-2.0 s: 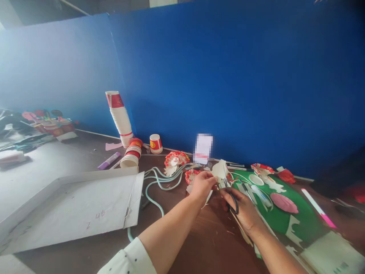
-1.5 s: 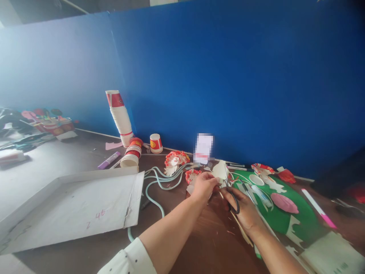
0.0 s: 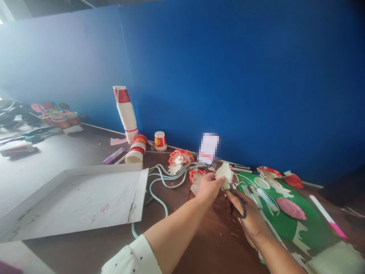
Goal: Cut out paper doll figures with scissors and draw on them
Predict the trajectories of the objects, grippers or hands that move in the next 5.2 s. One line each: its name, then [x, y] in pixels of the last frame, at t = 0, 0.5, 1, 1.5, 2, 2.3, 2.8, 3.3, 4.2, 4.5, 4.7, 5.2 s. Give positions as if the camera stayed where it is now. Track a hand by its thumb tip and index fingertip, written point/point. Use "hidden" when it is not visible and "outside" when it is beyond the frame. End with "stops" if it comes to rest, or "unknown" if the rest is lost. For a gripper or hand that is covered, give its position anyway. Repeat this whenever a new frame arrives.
black-handled scissors: [233, 193] [234, 193] [234, 194] [234, 194] [231, 194] [231, 195] [238, 193] [250, 188] [252, 188] [252, 188] [252, 187] [248, 186]
white paper doll cutout: [224, 176] [225, 177] [225, 177] [224, 177] [222, 176] [221, 176] [215, 172] [231, 180] [233, 183] [233, 184] [232, 185] [229, 183]
left hand: [227, 177]/[222, 180] [229, 179]/[224, 182] [227, 179]/[224, 183] [227, 179]/[224, 183] [222, 174]/[219, 179] [221, 173]/[218, 179] [219, 169]/[216, 172] [234, 180]/[228, 183] [235, 185]/[228, 187] [235, 186]/[230, 187] stops
right hand: [227, 192]/[226, 200] [227, 191]/[228, 201] [226, 192]/[226, 197] [225, 191]/[227, 199] [225, 191]/[224, 200] [224, 191]/[225, 203] [230, 190]/[229, 197] [237, 187]/[239, 178] [240, 187]/[241, 178] [240, 188]/[243, 178] [237, 189]/[241, 178] [234, 189]/[236, 179]

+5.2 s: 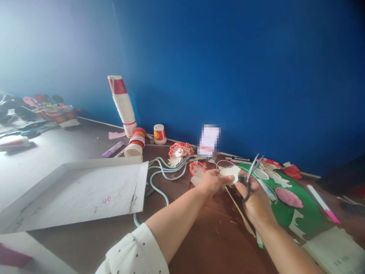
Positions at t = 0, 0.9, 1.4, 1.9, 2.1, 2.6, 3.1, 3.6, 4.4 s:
black-handled scissors: [248, 177] [249, 178] [249, 178] [243, 178] [246, 178] [250, 178] [231, 184] [258, 176] [256, 177]
white paper doll cutout: [229, 174] [225, 170] [228, 174] [225, 175] [227, 175] [227, 172] [217, 163] [234, 178] [228, 173]
left hand: [235, 176]/[230, 176] [227, 167]/[226, 170] [235, 177]/[231, 176] [234, 177]/[228, 176] [235, 178]/[229, 176] [224, 170]/[221, 170] [217, 160]/[214, 162] [232, 179]/[227, 178] [230, 175]/[225, 173]
right hand: [234, 180]/[237, 170] [236, 178]/[237, 173] [236, 178]/[238, 170] [231, 180]/[235, 171] [233, 179]/[237, 171] [238, 176]/[241, 173] [222, 185]/[223, 181] [244, 174]/[247, 167] [241, 176]/[246, 169]

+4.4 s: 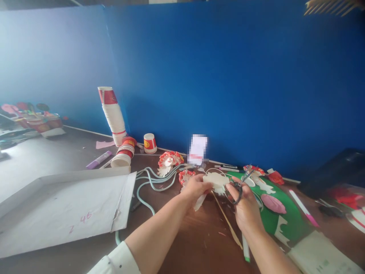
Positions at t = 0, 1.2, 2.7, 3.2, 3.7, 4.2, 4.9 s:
black-handled scissors: [241, 185] [242, 187] [214, 195] stops
white paper doll cutout: [216, 182] [221, 184] [201, 169] [207, 175] [209, 179] stops
left hand: [217, 184]/[212, 182] [222, 187]/[215, 182] [201, 168]/[198, 171] [206, 172]/[202, 176] [209, 177]/[204, 178] stops
right hand: [227, 185]/[232, 177] [227, 185]/[232, 180] [209, 198]/[208, 201] [208, 198]/[208, 202] [209, 197]/[211, 206] [210, 197]/[214, 209] [208, 198]/[210, 206]

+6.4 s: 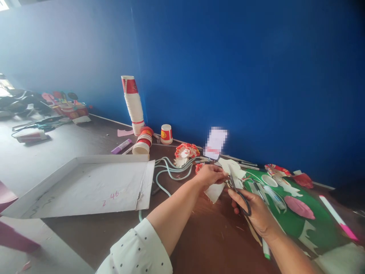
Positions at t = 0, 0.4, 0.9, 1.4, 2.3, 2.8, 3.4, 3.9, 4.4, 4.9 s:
right hand: [229, 190]/[228, 198] [229, 190]/[226, 197] [229, 191]/[230, 202] [229, 192]/[232, 204] [227, 193]/[226, 198] [228, 193]/[229, 203] [228, 193]/[235, 207] [229, 192]/[233, 205] [229, 193]/[231, 204] [228, 194]/[230, 202]

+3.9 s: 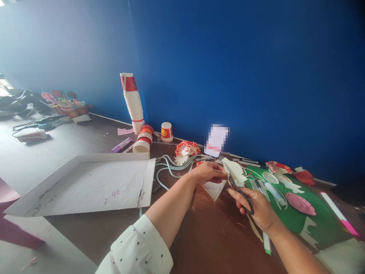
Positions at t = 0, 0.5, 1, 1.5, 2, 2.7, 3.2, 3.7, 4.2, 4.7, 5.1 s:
left hand: [233, 175]/[225, 174] [232, 169]/[223, 170] [232, 173]/[224, 173] [233, 177]/[226, 174] [233, 177]/[225, 174] [232, 175]/[225, 175] [234, 170]/[229, 172] [231, 164]/[224, 167] [229, 167]/[227, 169] [233, 168]/[226, 170] [233, 167]/[225, 169]
right hand: [229, 189]/[234, 202] [229, 190]/[232, 201] [229, 191]/[231, 199] [230, 190]/[227, 192] [230, 190]/[228, 193] [230, 192]/[228, 195] [232, 188]/[229, 189] [231, 189]/[227, 194] [231, 189]/[231, 198] [231, 189]/[226, 190] [232, 188]/[231, 197]

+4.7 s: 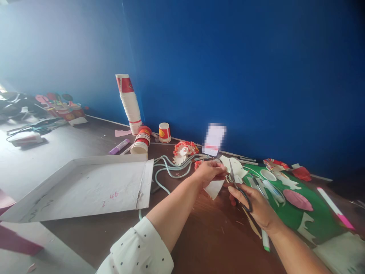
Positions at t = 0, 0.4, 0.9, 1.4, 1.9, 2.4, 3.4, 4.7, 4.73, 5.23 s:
black-handled scissors: [236, 186] [236, 185] [236, 185] [237, 185] [236, 186] [236, 187] [236, 187] [235, 187] [234, 187] [258, 178]
white paper doll cutout: [230, 169] [230, 169] [229, 168] [230, 168] [229, 168] [229, 169] [229, 170] [228, 168] [226, 167] [232, 177]
left hand: [230, 166]/[224, 169] [231, 166]/[223, 168] [228, 167]/[222, 168] [227, 167]/[222, 168] [227, 167]/[222, 168] [228, 168]/[222, 169] [228, 168]/[222, 170] [226, 164]/[220, 167] [225, 162]/[219, 165] [234, 178]/[225, 177]
right hand: [229, 187]/[224, 189] [230, 186]/[230, 196] [231, 186]/[227, 192] [232, 186]/[237, 202] [231, 186]/[228, 192] [231, 187]/[227, 191] [229, 189]/[226, 192] [227, 190]/[224, 190] [227, 190]/[224, 190] [244, 177]/[246, 170]

